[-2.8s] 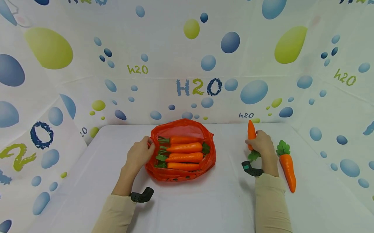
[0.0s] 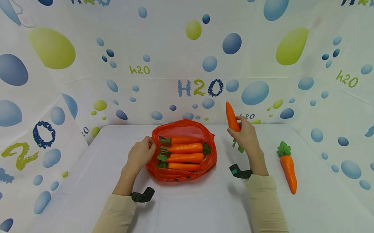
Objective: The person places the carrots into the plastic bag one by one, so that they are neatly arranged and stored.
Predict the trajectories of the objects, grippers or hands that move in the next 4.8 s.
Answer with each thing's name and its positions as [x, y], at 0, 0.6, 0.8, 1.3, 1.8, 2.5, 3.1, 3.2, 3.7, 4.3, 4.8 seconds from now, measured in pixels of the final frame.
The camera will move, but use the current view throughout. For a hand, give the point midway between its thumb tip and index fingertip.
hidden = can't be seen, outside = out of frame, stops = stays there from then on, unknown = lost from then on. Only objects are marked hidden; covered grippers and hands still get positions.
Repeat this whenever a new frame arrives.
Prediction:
orange toy carrot with green leaves: [233, 120] [229, 117] [228, 115] [219, 114] [210, 114] [199, 122] [193, 130] [192, 130] [188, 132] [179, 133] [180, 139]
right hand: [228, 124] [226, 121] [223, 120] [214, 119] [205, 119] [193, 126] [188, 130] [188, 131] [187, 135] [184, 137] [183, 138]

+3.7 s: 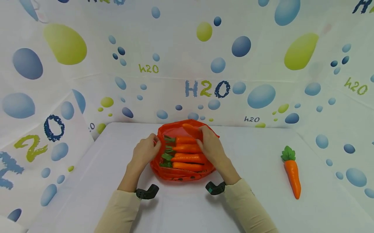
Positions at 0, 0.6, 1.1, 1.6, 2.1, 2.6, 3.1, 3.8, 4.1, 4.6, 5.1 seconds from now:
orange toy carrot with green leaves: [194, 132] [185, 133] [185, 139] [187, 142] stops
right hand: [193, 135] [189, 137] [188, 138] [189, 140] [189, 136] [191, 134] [200, 132] [226, 127] [239, 125] [256, 127] [270, 133]

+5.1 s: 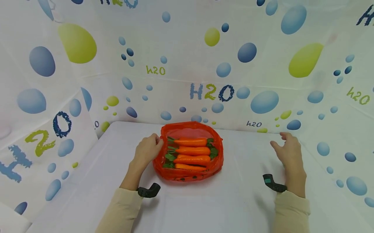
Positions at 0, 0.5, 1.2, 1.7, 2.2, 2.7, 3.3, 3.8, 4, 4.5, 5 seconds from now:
orange toy carrot with green leaves: [293, 178] [293, 178] [293, 178] [290, 176] [289, 177] [289, 178] [286, 173] [280, 167] [279, 166] [274, 162] [267, 153]
right hand: [272, 137] [279, 149] [280, 157] [285, 162] [285, 165] [281, 169] [278, 163] [273, 156] [271, 155] [266, 151] [256, 144]

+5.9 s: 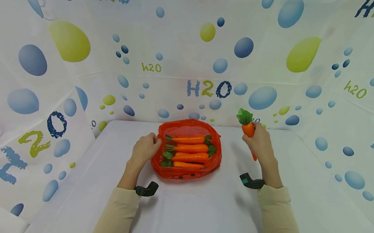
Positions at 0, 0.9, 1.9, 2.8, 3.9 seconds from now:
orange toy carrot with green leaves: [250, 136] [238, 126] [211, 129] [193, 142] [186, 150]
right hand: [245, 130] [233, 121] [205, 128] [188, 143] [182, 149]

